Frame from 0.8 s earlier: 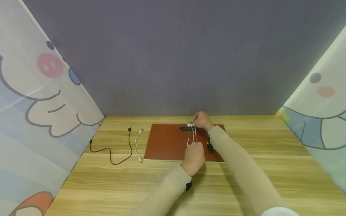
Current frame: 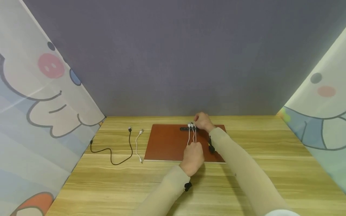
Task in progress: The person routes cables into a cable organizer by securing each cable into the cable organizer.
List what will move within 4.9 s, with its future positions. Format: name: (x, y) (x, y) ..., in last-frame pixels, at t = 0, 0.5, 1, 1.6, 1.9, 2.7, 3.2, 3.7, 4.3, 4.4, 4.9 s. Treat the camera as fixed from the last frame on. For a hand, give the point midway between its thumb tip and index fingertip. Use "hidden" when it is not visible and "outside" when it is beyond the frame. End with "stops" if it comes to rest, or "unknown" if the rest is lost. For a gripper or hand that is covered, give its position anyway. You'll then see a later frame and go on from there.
short white USB cable: (137, 145) (137, 145) (137, 145) (137, 145) (137, 145) (137, 145) (137, 145) hidden hidden hidden (144, 162)
left hand: (201, 158) (200, 159) (199, 159) (201, 162) (200, 163) (183, 150) (167, 137) (151, 131) (144, 132) (144, 135) (142, 134)
right hand: (196, 123) (196, 125) (196, 124) (199, 138) (200, 143) (200, 156) (202, 159) stops

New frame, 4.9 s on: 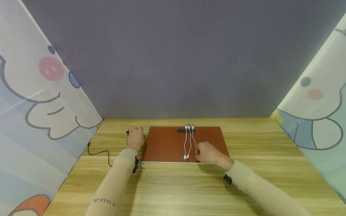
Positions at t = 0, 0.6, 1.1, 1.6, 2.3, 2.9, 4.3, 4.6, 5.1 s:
short white USB cable: (141, 163) (140, 156) (146, 153) (153, 151) (164, 149) (172, 148) (180, 134) stops
left hand: (139, 136) (144, 136) (151, 135) (160, 132) (171, 131) (177, 129) (180, 114) stops
right hand: (197, 160) (197, 159) (196, 158) (189, 153) (178, 150) (170, 154) (178, 153) (180, 155) (181, 156)

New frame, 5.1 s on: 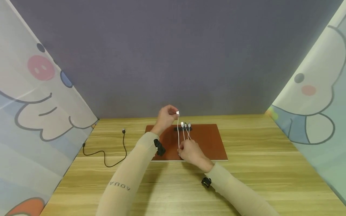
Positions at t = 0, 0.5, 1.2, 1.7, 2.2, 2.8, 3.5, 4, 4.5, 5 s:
left hand: (178, 114) (179, 117) (179, 121) (180, 122) (180, 123) (180, 124) (180, 124) (177, 121) (174, 123) (169, 126)

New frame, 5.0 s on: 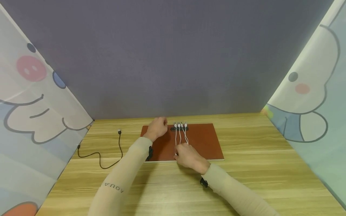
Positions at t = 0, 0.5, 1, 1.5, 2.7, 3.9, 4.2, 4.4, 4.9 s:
black USB cable: (102, 167) (102, 167) (102, 167) (107, 169) (106, 170) (113, 168) (117, 168) (122, 168) (136, 166)
left hand: (166, 126) (149, 121) (132, 118) (116, 127) (119, 132) (137, 128) (142, 127) (144, 126) (155, 123)
right hand: (175, 160) (175, 160) (176, 161) (175, 161) (175, 162) (172, 156) (170, 153) (167, 153) (162, 150)

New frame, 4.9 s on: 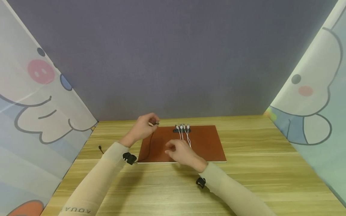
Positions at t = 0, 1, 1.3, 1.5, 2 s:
black USB cable: (138, 161) (153, 159) (159, 158) stops
left hand: (157, 124) (166, 116) (165, 114) (167, 114) (174, 113)
right hand: (164, 151) (166, 147) (171, 145) stops

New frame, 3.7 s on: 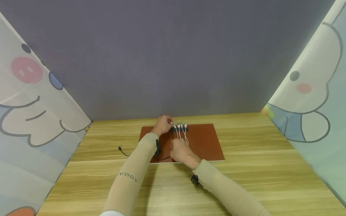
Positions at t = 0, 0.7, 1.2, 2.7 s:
left hand: (172, 124) (172, 125) (172, 132) (175, 148)
right hand: (172, 155) (169, 155) (182, 148) (193, 152)

